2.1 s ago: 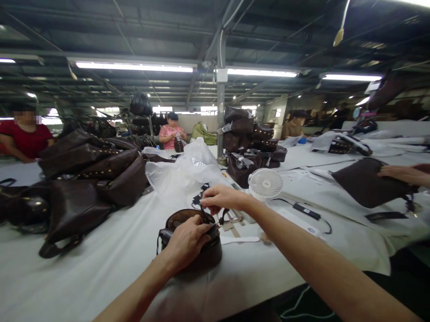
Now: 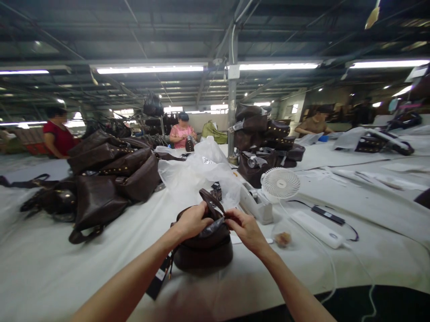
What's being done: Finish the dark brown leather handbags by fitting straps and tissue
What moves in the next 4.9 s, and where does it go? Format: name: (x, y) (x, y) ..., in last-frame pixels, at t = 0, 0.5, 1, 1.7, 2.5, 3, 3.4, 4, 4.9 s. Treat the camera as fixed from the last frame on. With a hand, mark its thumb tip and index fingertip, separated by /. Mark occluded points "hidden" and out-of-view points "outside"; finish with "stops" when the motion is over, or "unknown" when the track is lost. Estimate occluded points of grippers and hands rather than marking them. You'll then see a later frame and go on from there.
small dark brown leather handbag with strap and tag: (203, 241) (204, 242) (206, 240) (206, 239) (198, 243) (190, 248) (192, 250) (207, 253) (190, 251)
left hand: (208, 221)/(213, 217) (214, 215)/(215, 223) (226, 240)/(227, 230) (224, 232)/(228, 220) (226, 233)/(225, 234) (224, 237)/(222, 241) (204, 228)/(206, 233) (183, 223)/(186, 230) (179, 244)/(179, 236)
right hand: (226, 220)/(222, 217) (228, 224)/(224, 215) (229, 225)/(229, 218) (231, 225)/(234, 223) (230, 233)/(232, 234) (222, 248)/(225, 228) (215, 243)/(216, 239) (236, 239)/(235, 226) (194, 237)/(189, 234)

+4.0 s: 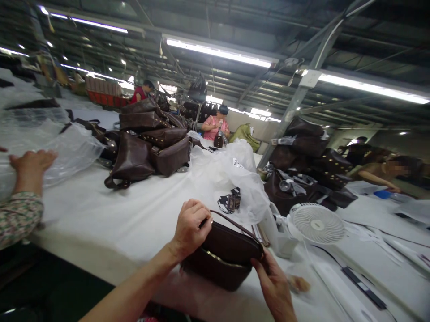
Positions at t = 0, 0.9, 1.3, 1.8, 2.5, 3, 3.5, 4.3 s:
small dark brown leather handbag with strap and tag: (220, 254) (210, 245) (217, 248) (227, 250) (237, 244) (234, 240) (221, 251) (216, 251)
left hand: (209, 215)/(210, 223) (201, 234)/(202, 226) (212, 241)/(222, 232) (223, 247)/(231, 240) (242, 255)/(240, 230) (228, 252)/(234, 232) (214, 245)/(217, 227) (210, 235)/(213, 224)
right hand: (251, 254)/(253, 241) (217, 234)/(211, 228) (229, 236)/(227, 235) (233, 236)/(236, 238) (237, 235)/(238, 240) (222, 231)/(222, 235) unknown

